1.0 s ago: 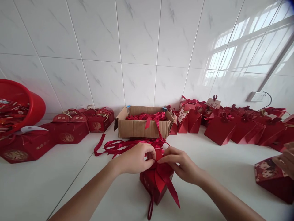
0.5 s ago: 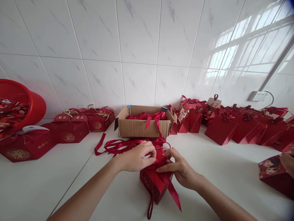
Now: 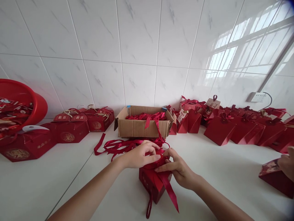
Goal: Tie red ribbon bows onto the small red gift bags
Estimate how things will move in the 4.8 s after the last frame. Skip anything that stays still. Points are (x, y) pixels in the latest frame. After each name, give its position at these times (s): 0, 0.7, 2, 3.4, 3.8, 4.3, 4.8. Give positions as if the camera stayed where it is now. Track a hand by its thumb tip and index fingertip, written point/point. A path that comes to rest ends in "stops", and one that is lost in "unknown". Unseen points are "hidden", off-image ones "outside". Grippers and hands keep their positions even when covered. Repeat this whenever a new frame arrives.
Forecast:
small red gift box with cord handle: (155, 182) (161, 187) (161, 187) (163, 183) (164, 186) stops
red satin ribbon bow: (159, 166) (162, 170) (162, 169) (162, 167) (163, 171) (162, 173) (159, 172)
left hand: (160, 159)/(154, 163) (158, 162)/(152, 164) (164, 162)/(156, 169) (163, 165)/(156, 166) (165, 168)/(154, 171) (165, 167)/(154, 171) (159, 158)/(152, 171)
right hand: (168, 163)/(155, 172) (168, 163)/(161, 166) (167, 154)/(170, 161) (167, 155)/(174, 164) (168, 154)/(176, 164) (170, 155)/(178, 164) (161, 169)/(161, 170)

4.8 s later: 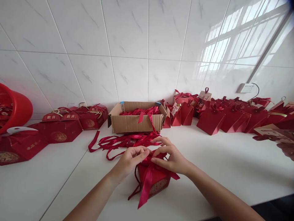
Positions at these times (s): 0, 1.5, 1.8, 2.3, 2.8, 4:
small red gift box with cord handle: (153, 176) (154, 180) (169, 170) (200, 123) stops
red satin ribbon bow: (149, 163) (150, 167) (168, 163) (202, 119) stops
long red satin ribbon: hidden hidden hidden hidden (158, 151) (160, 158)
left hand: (150, 150)/(144, 163) (145, 147)/(143, 160) (144, 143)/(145, 142) (144, 146)/(144, 145) (136, 154)/(137, 154) (154, 168)/(154, 173)
right hand: (153, 160)/(153, 161) (154, 167)/(156, 168) (171, 158)/(172, 158) (165, 146)/(161, 141) (162, 153)/(156, 149) (171, 136)/(172, 137)

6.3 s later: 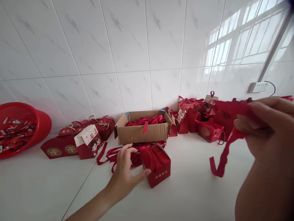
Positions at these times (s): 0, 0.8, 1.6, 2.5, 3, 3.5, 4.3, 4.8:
small red gift box with cord handle: (156, 166) (157, 165) (156, 175) (156, 176) (157, 175) (157, 175) (162, 169) (165, 173)
long red satin ribbon: (227, 147) (185, 159) (182, 169) (176, 167) (175, 167) (170, 163) (179, 164) (179, 167)
left hand: (147, 165)/(138, 152) (161, 157)/(153, 146) (161, 157)/(166, 160) (162, 161)/(160, 155) (156, 148)/(154, 144) (155, 148)/(149, 145) (152, 151)/(152, 151) (154, 153)/(156, 152)
right hand: (237, 107)/(242, 112) (174, 139)/(180, 142) (178, 150)/(185, 153) (170, 154)/(177, 157) (165, 152)/(163, 149) (169, 139)/(169, 145) (161, 138)/(169, 147) (159, 152)/(167, 158)

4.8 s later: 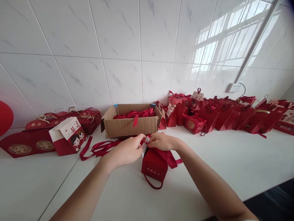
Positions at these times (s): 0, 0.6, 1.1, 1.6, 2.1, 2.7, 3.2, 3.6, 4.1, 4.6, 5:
long red satin ribbon: (168, 157) (168, 160) (137, 140) (140, 150) (143, 152) (149, 147) (149, 146) (148, 145) (151, 149) (153, 147) (156, 146)
left hand: (144, 145)/(146, 144) (142, 143)/(142, 149) (111, 115)/(108, 121) (127, 143)/(124, 140) (140, 149)/(139, 155) (146, 151)/(142, 152) (142, 147)/(141, 152) (136, 151)/(138, 152) (131, 159)/(131, 158) (134, 146)/(127, 147) (138, 144)/(131, 149)
right hand: (149, 145)/(157, 149) (146, 148)/(153, 152) (163, 147)/(162, 145) (157, 141)/(155, 139) (157, 146)/(154, 142) (163, 146)/(160, 147) (157, 143)/(162, 147) (157, 143)/(163, 145) (161, 147)/(166, 147) (166, 142)/(179, 143) (169, 133)/(184, 133)

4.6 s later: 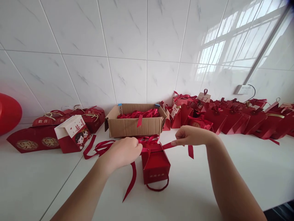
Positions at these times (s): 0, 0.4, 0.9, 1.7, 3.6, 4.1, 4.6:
long red satin ribbon: (158, 149) (162, 147) (163, 149) (160, 147) (149, 151) (150, 154) (154, 154)
left hand: (139, 147)/(132, 147) (142, 144)/(135, 149) (147, 143)/(144, 140) (141, 129)/(142, 127) unknown
right hand: (171, 143)/(186, 145) (176, 135)/(192, 136) (173, 126)/(180, 136) (178, 111)/(169, 110) (183, 112)/(184, 102) (182, 113)/(183, 105) (181, 114)/(182, 106)

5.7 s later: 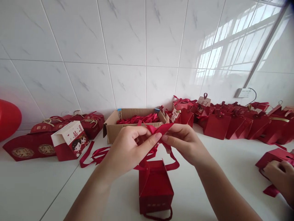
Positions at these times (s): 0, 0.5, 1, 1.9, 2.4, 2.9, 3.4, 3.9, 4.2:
long red satin ribbon: (157, 132) (160, 142) (154, 143) (156, 149) (148, 172) (149, 176) (151, 175) (150, 177) (149, 175)
left hand: (160, 135)/(153, 150) (157, 146)/(156, 150) (156, 132)/(153, 145) (113, 149)/(119, 146) (89, 186)/(92, 191) (139, 176)/(137, 165) (144, 176)/(135, 163) (145, 173)/(135, 180) (145, 176)/(140, 175)
right hand: (162, 138)/(156, 138) (165, 131)/(154, 137) (166, 141)/(158, 144) (190, 146)/(185, 153) (201, 175)/(202, 185) (168, 182)/(160, 162) (161, 175)/(159, 162) (160, 179)/(171, 180) (159, 168)/(170, 181)

